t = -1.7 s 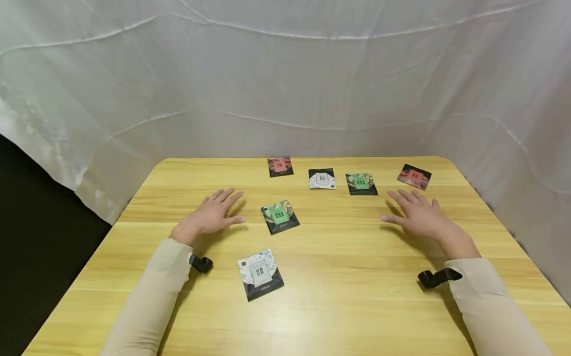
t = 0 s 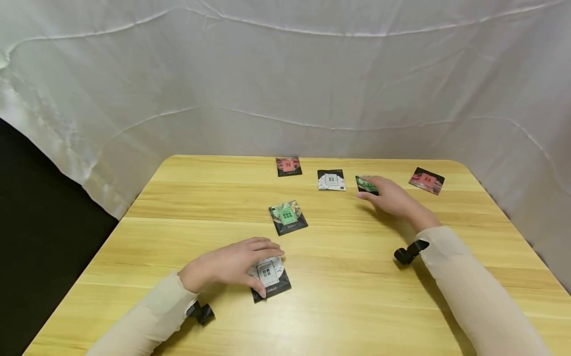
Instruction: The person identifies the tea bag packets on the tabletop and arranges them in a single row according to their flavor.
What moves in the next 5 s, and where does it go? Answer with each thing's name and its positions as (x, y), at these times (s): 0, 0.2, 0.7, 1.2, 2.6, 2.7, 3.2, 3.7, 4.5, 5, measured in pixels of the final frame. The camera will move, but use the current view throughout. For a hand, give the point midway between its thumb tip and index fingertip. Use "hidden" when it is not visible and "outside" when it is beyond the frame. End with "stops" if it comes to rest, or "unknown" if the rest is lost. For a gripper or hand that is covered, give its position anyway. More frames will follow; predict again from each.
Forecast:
white and black tea bag packet: (269, 275) (268, 275) (265, 272) (255, 259) (247, 251) stops
white and black tea bag packet: (331, 180) (331, 180) (331, 180) (331, 180) (334, 186) (334, 186) (336, 191) (340, 194) (345, 201) (346, 205)
left hand: (278, 272) (277, 275) (271, 274) (260, 262) (253, 253) stops
right hand: (360, 184) (354, 183) (341, 180) (333, 180) (328, 185) (327, 185) (330, 191) (336, 195) (340, 202) (341, 203)

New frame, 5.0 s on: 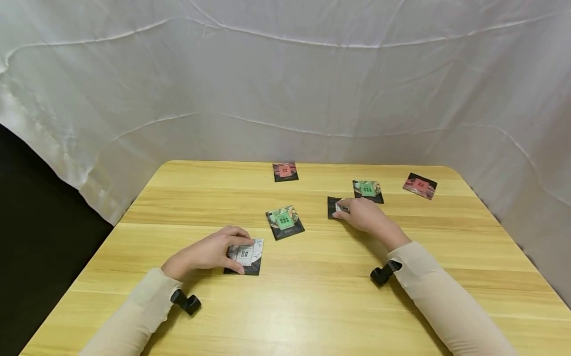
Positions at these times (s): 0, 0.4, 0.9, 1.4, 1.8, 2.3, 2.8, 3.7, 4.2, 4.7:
white and black tea bag packet: (342, 209) (341, 214) (339, 219) (336, 228) (333, 236) (329, 244) (318, 254) (297, 259) (286, 258) (280, 257)
right hand: (337, 208) (336, 211) (333, 218) (326, 229) (327, 233) (320, 244) (309, 254) (286, 262) (275, 264) (268, 262)

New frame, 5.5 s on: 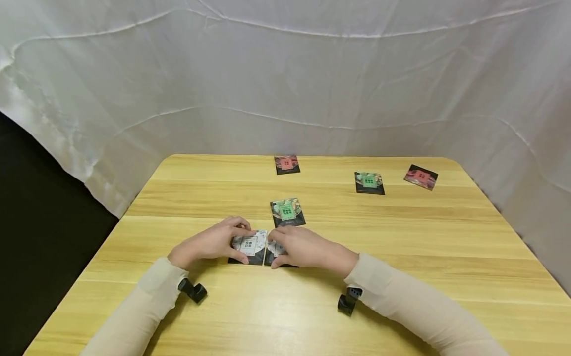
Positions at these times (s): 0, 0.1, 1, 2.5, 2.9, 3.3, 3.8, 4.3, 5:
green and black tea bag packet: (287, 214) (287, 214) (287, 215) (303, 213) (312, 214) (319, 218) (326, 227) (329, 236) (328, 243)
right hand: (271, 255) (271, 253) (282, 213) (296, 216) (304, 215) (310, 220) (317, 229) (320, 237) (319, 245)

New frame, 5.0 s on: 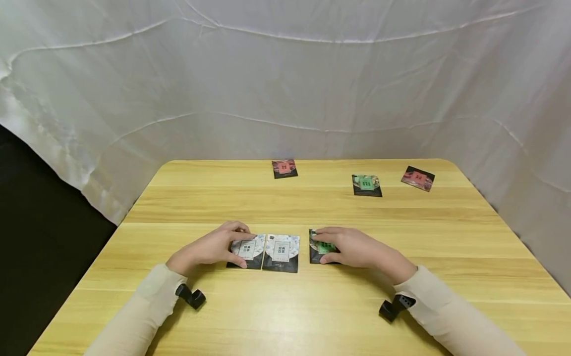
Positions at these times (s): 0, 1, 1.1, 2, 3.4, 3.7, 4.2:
green and black tea bag packet: (327, 246) (319, 256) stops
right hand: (317, 248) (311, 258) (310, 258) (313, 251) (343, 200) (348, 194) (355, 188)

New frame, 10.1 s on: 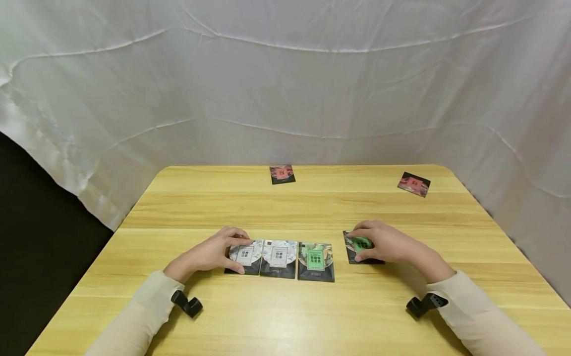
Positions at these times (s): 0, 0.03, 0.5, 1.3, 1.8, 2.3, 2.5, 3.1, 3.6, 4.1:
green and black tea bag packet: (363, 247) (363, 247) (358, 254) (354, 262) stops
right hand: (351, 246) (351, 247) (347, 253) (342, 262) (340, 263) (340, 263) (340, 261) (349, 245) (369, 220) (377, 206)

